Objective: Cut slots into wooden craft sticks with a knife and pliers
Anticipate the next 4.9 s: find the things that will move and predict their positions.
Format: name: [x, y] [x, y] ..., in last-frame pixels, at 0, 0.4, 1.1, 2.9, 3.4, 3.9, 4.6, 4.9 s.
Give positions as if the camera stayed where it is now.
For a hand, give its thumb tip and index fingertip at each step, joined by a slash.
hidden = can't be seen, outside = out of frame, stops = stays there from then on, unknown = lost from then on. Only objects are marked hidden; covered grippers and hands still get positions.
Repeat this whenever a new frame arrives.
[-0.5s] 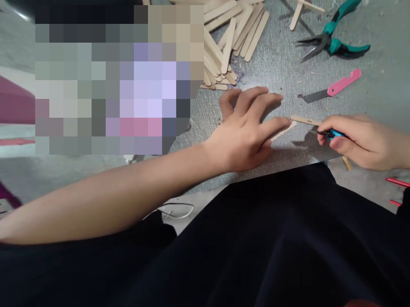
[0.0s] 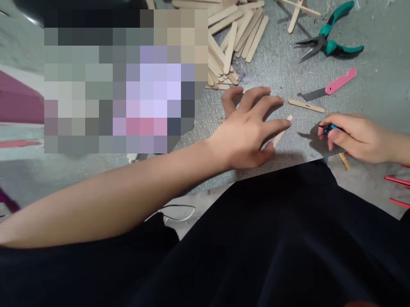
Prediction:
blue and black utility knife: [331, 129] [302, 138] [297, 142] hidden hidden [312, 127] [317, 124] [309, 121]
wooden craft stick: [282, 132] [281, 136] [283, 136] [290, 132] [291, 133] [293, 134] [288, 135] [288, 135]
left hand: [271, 146]/[289, 129] [276, 150]/[292, 125] [279, 149]/[291, 124] [280, 170]/[298, 138] [283, 164]/[300, 137] [281, 164]/[300, 139] [275, 171]/[296, 140] [274, 173]/[295, 141]
right hand: [319, 135]/[316, 139] [293, 139]/[315, 147] [289, 141]/[313, 151] unknown

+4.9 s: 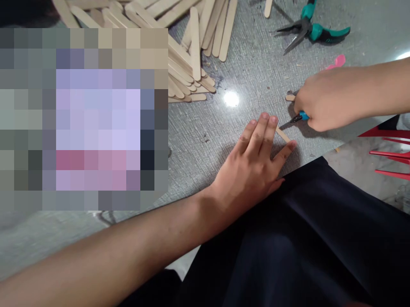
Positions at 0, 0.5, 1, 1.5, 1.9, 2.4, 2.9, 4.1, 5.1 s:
blue and black utility knife: [302, 116] [303, 118] [304, 117] [303, 117] [304, 116] [302, 117] [302, 114] [304, 121] [312, 128]
right hand: [310, 120]/[310, 124] [313, 118]/[312, 120] [312, 117]/[312, 120] [316, 118]/[317, 120] [313, 117]/[315, 121] [319, 114]/[318, 119] [315, 111]/[319, 113] [324, 119]/[320, 119] [295, 138]/[299, 127]

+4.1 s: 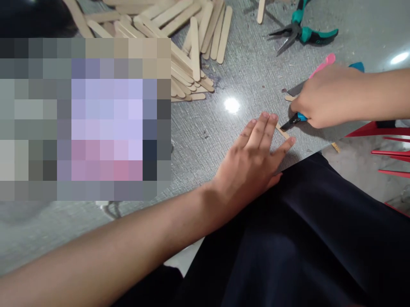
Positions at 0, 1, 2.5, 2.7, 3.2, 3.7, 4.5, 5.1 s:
blue and black utility knife: [300, 118] [309, 124] [301, 133] [298, 133] [295, 131] [298, 126] [294, 122] [291, 123]
wooden craft stick: [282, 132] [277, 132] [278, 136] [277, 136] [277, 136] [274, 137] stops
left hand: [273, 170]/[292, 138] [274, 165]/[289, 137] [264, 167]/[281, 146] [267, 165]/[279, 146] [266, 165]/[281, 144] [271, 164]/[279, 148] [271, 160]/[279, 145] [267, 157]/[273, 148]
right hand: [320, 115]/[315, 115] [292, 135]/[296, 125] [285, 139]/[306, 144] [281, 142]/[304, 145] [280, 140]/[308, 143] [305, 126]/[310, 130] [310, 118]/[311, 123] [308, 115]/[309, 119]

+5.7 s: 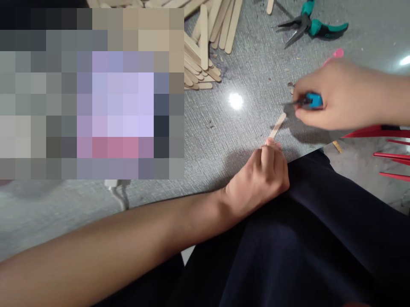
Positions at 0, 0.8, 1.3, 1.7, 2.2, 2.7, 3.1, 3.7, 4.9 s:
blue and black utility knife: [311, 101] [308, 126] [306, 126] [302, 122] [301, 120] [301, 119] [301, 119] [302, 116] [306, 118]
left hand: [271, 146]/[272, 147] [277, 160]/[280, 147] [282, 162]/[286, 149] [277, 159]/[281, 144] [278, 158]/[283, 141] [277, 157]/[282, 141] [277, 155]/[282, 139] [280, 153]/[282, 138] [279, 150]/[280, 139]
right hand: [298, 108]/[297, 108] [288, 139]/[304, 136] [302, 135]/[313, 136] [300, 129]/[310, 129] [300, 126]/[311, 126] [300, 123]/[311, 126] [300, 122]/[311, 126] [309, 117]/[314, 118] [306, 127]/[309, 130]

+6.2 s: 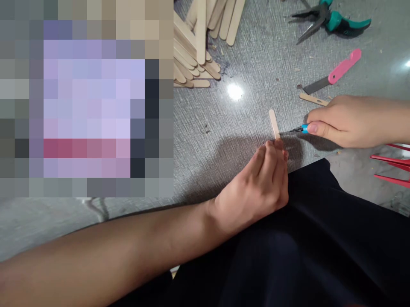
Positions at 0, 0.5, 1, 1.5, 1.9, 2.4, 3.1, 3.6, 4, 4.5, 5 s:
blue and black utility knife: [306, 129] [304, 127] [306, 128] [300, 129] [314, 99] [337, 45] [312, 73] [321, 84] [315, 91] [311, 90] [320, 80]
wooden craft stick: [277, 136] [277, 135] [278, 135] [275, 135] [282, 88] outside [300, 48] [321, 62] [325, 69] [321, 67] [321, 62]
left hand: [281, 162]/[285, 150] [281, 162]/[284, 150] [283, 161]/[284, 146] [291, 170]/[286, 154] [304, 104]/[270, 112] outside/[294, 58] [319, 41]/[293, 87] [360, 48]/[307, 103] [369, 62]/[315, 111] [368, 56]/[312, 105] [358, 47]/[309, 105]
right hand: [301, 129]/[322, 135] [292, 127]/[325, 135] [292, 129]/[323, 136] [285, 134]/[315, 134] [307, 98]/[318, 114] [365, 45]/[315, 65] [321, 79]/[296, 75] [331, 85]/[304, 90] [308, 99]/[305, 92] [299, 97]/[303, 88] [320, 86]/[310, 83]

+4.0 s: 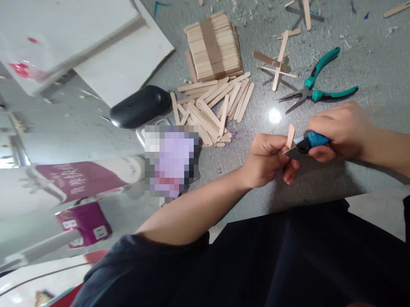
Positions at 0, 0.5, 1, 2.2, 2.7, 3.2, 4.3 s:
blue and black utility knife: [312, 141] [310, 138] [313, 133] [316, 125] [317, 120] [313, 122] [314, 133]
wooden craft stick: [288, 147] [286, 145] [284, 143] [258, 114] [274, 124] [274, 122] [281, 139]
left hand: [308, 155]/[291, 170] [310, 149]/[290, 164] [297, 145]/[286, 166] [271, 114]/[273, 137] [279, 122]/[282, 146] [281, 122]/[280, 144] [289, 138]/[275, 163]
right hand: [295, 154]/[309, 136] [290, 150]/[308, 133] [301, 147]/[312, 130] [305, 134]/[318, 127] [309, 135]/[312, 120] [309, 141]/[293, 115] [306, 151]/[309, 131]

